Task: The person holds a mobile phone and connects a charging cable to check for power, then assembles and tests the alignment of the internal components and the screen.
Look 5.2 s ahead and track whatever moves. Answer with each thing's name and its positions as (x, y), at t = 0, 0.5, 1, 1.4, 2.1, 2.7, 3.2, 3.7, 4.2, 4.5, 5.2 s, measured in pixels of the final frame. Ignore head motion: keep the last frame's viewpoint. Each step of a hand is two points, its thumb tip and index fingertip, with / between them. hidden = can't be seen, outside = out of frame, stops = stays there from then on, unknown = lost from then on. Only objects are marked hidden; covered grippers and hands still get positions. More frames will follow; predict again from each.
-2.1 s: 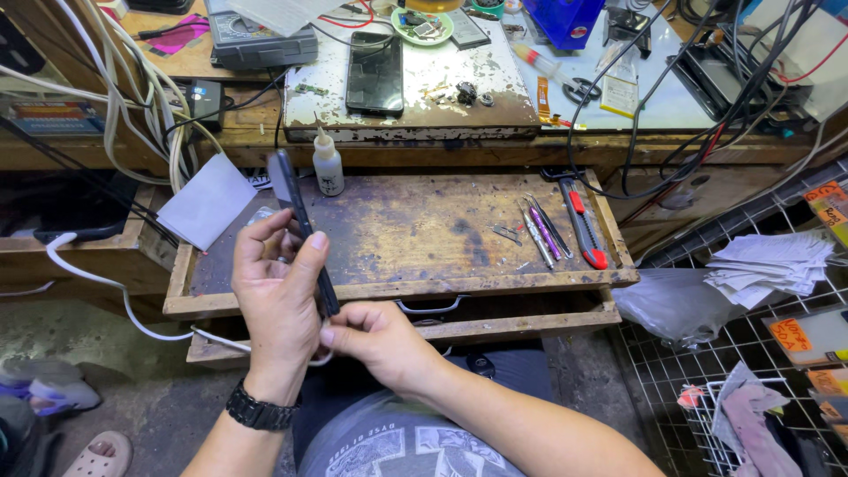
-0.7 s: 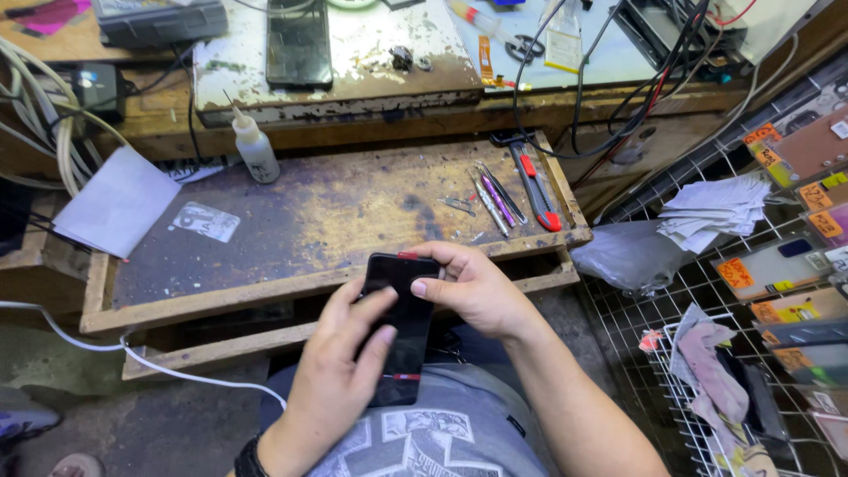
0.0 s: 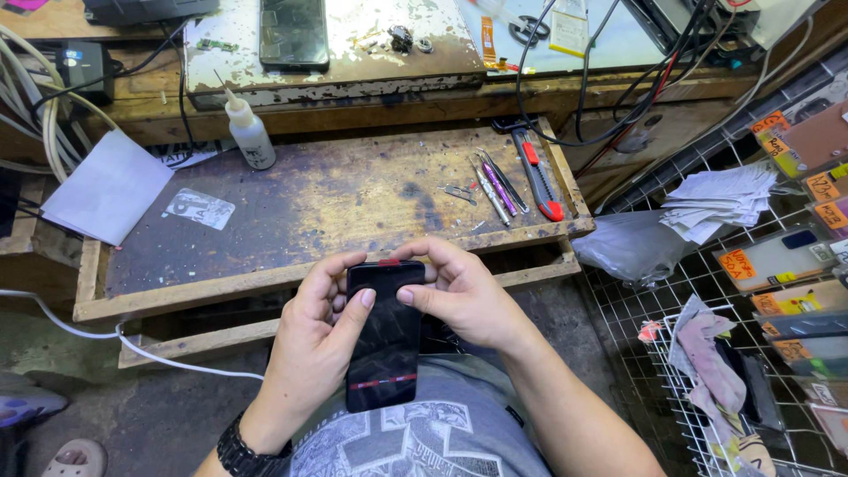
black smartphone with red-tabbed screen: (386, 337) (384, 349) (378, 347) (375, 347) (378, 342) (404, 305) (392, 320) (355, 280) (367, 269) (362, 271) (368, 276)
left hand: (373, 295)/(366, 258) (368, 327)/(356, 283) (365, 320)/(348, 275) (364, 317)/(346, 277) (370, 313)/(360, 290) (377, 348)/(377, 323) (351, 352)/(344, 330) (307, 271)/(298, 253) (339, 243)/(314, 221) (340, 249)/(296, 216) (352, 258)/(301, 232)
right hand: (404, 295)/(394, 262) (410, 323)/(415, 283) (400, 318)/(408, 285) (394, 313)/(401, 280) (402, 292)/(399, 261) (446, 255)/(437, 237) (444, 290)/(439, 264) (417, 311)/(423, 281) (436, 318)/(422, 286) (445, 308)/(424, 279) (431, 305)/(422, 278)

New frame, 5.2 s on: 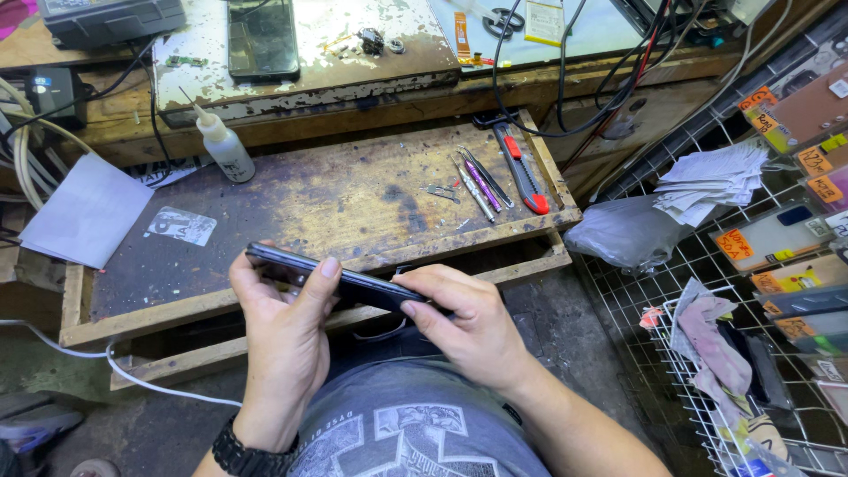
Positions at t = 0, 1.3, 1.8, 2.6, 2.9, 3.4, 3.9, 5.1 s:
black smartphone with red-tabbed screen: (344, 284) (393, 374) (392, 371) (393, 366) (394, 355) (389, 366) (378, 377) (395, 416)
left hand: (327, 267)/(276, 243) (366, 373)/(399, 346) (371, 373)/(399, 349) (365, 342)/(396, 316) (358, 337)/(399, 305) (350, 368)/(382, 314) (348, 328)/(346, 309) (365, 401)/(365, 387)
right hand: (409, 308)/(399, 282) (430, 311)/(434, 299) (428, 314)/(428, 302) (460, 304)/(456, 286) (463, 264)/(446, 257) (420, 291)/(406, 278) (403, 308)/(393, 296) (389, 400)/(375, 381)

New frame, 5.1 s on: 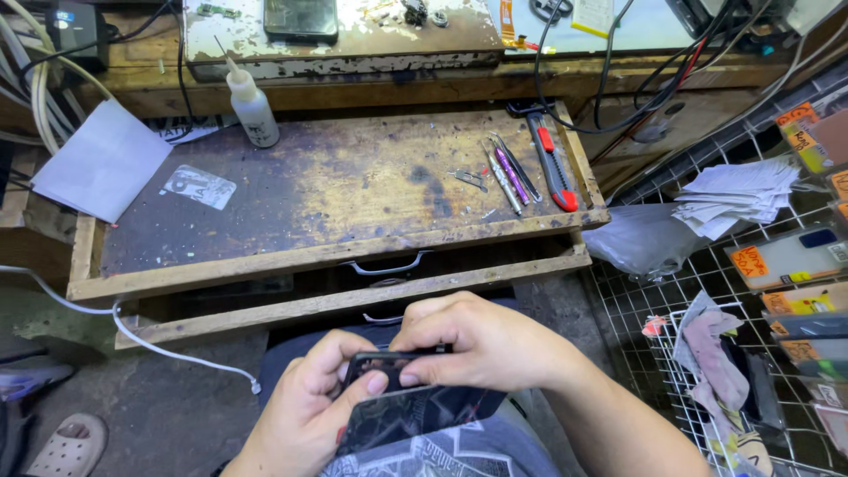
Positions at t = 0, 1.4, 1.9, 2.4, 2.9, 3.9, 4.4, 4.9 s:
black smartphone with red-tabbed screen: (411, 400) (398, 401) (392, 402) (394, 403) (397, 397) (427, 372) (415, 368) (403, 362)
left hand: (378, 381)/(379, 367) (393, 383)/(392, 372) (391, 393)/(382, 386) (403, 380)/(387, 368) (410, 381)/(397, 368) (401, 414)/(375, 404) (389, 409)/(367, 398) (374, 393)/(369, 383)
right hand: (410, 385)/(395, 364) (420, 376)/(424, 364) (419, 387)/(439, 364) (430, 376)/(453, 358) (443, 366)/(451, 354) (447, 359)/(442, 347) (469, 333)/(461, 326) (471, 325)/(464, 320)

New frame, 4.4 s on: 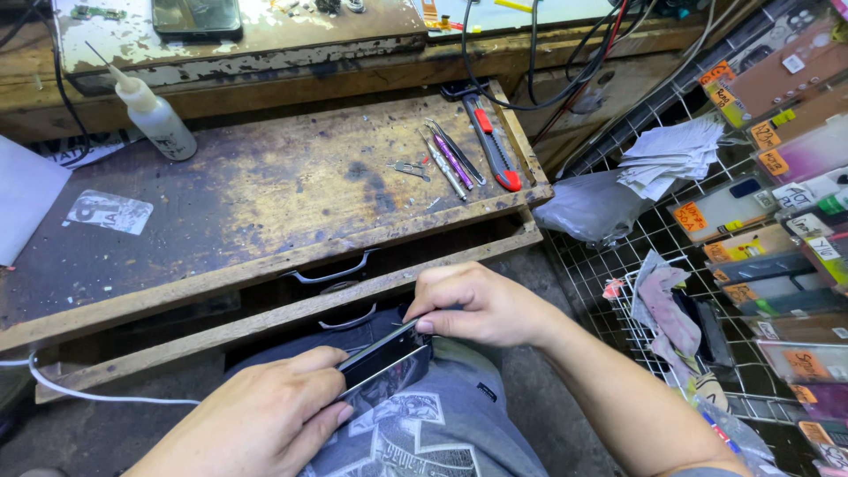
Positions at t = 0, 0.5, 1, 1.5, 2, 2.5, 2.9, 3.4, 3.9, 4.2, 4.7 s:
black smartphone with red-tabbed screen: (371, 378) (357, 374) (344, 374) (332, 368) (348, 386) (356, 388) (354, 385) (344, 383) (335, 371) (334, 359) (343, 335)
left hand: (348, 424)/(325, 416) (330, 411)/(324, 401) (315, 403)/(320, 394) (291, 360)/(331, 350) (311, 362)/(349, 355) (315, 361)/(351, 357) (322, 357)/(352, 358) (325, 348)/(349, 345) (332, 332)/(363, 332) (327, 328)/(359, 324) (306, 324)/(339, 322)
right hand: (421, 334)/(413, 327) (422, 326)/(415, 321) (422, 324)/(415, 321) (435, 315)/(415, 287) (444, 344)/(439, 325) (440, 344)/(434, 329) (433, 355)/(424, 335) (412, 372)/(407, 357) (400, 381)/(380, 372) (384, 404)/(353, 409) (362, 428)/(348, 435)

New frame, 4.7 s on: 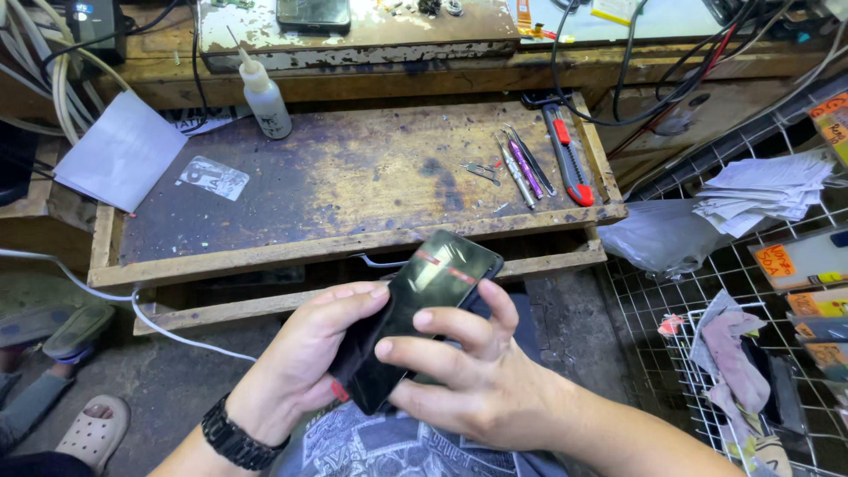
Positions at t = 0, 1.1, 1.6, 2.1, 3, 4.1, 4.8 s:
black smartphone with red-tabbed screen: (411, 311) (405, 318) (328, 308) (134, 366) (196, 382) (222, 393) (222, 386)
white charging cable: (131, 298) (131, 298) (131, 298) (131, 298) (69, 332) (53, 326) (65, 322)
left hand: (378, 295)/(407, 299) (415, 370)/(385, 288) (347, 357)/(303, 266) (120, 410)/(145, 336) (217, 449)/(165, 333) (246, 438)/(192, 345) (236, 435)/(192, 342)
right hand: (418, 401)/(406, 403) (449, 287)/(435, 265) (433, 294)/(411, 292) (344, 369)/(321, 355) (308, 339)/(305, 334) (312, 357)/(297, 342) (316, 346)/(299, 340)

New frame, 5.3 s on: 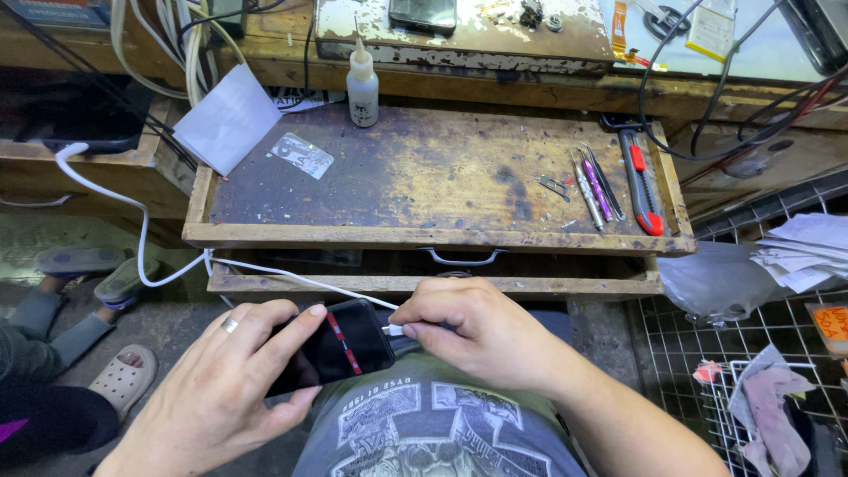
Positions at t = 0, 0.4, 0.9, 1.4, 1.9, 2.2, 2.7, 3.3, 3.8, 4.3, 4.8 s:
black smartphone with red-tabbed screen: (322, 348) (340, 337) (376, 236) (415, 265) (451, 291) (455, 272) (474, 231) (465, 188) (460, 183) (448, 184) (438, 191)
white charging cable: (191, 266) (192, 266) (186, 274) (222, 264) (222, 264) (222, 264) (235, 252) (210, 236) (220, 243) (218, 241) (198, 218)
left hand: (308, 398)/(318, 306) (315, 378)/(350, 298) (330, 279)/(263, 193) (404, 271)/(403, 245) (429, 295)/(434, 276) (428, 296)/(405, 262) (440, 289)/(427, 235) (431, 242)/(421, 206) (426, 227)/(413, 196) (417, 221)/(407, 188) (413, 230)/(388, 208)
right hand: (409, 334)/(398, 325) (411, 330)/(386, 296) (431, 295)/(419, 265) (441, 302)/(426, 275) (485, 276)/(483, 246) (502, 255)/(500, 236) (521, 223)/(519, 206) (508, 196)/(507, 180) (501, 196)/(499, 176) (494, 199)/(493, 177) (493, 196)/(505, 173)

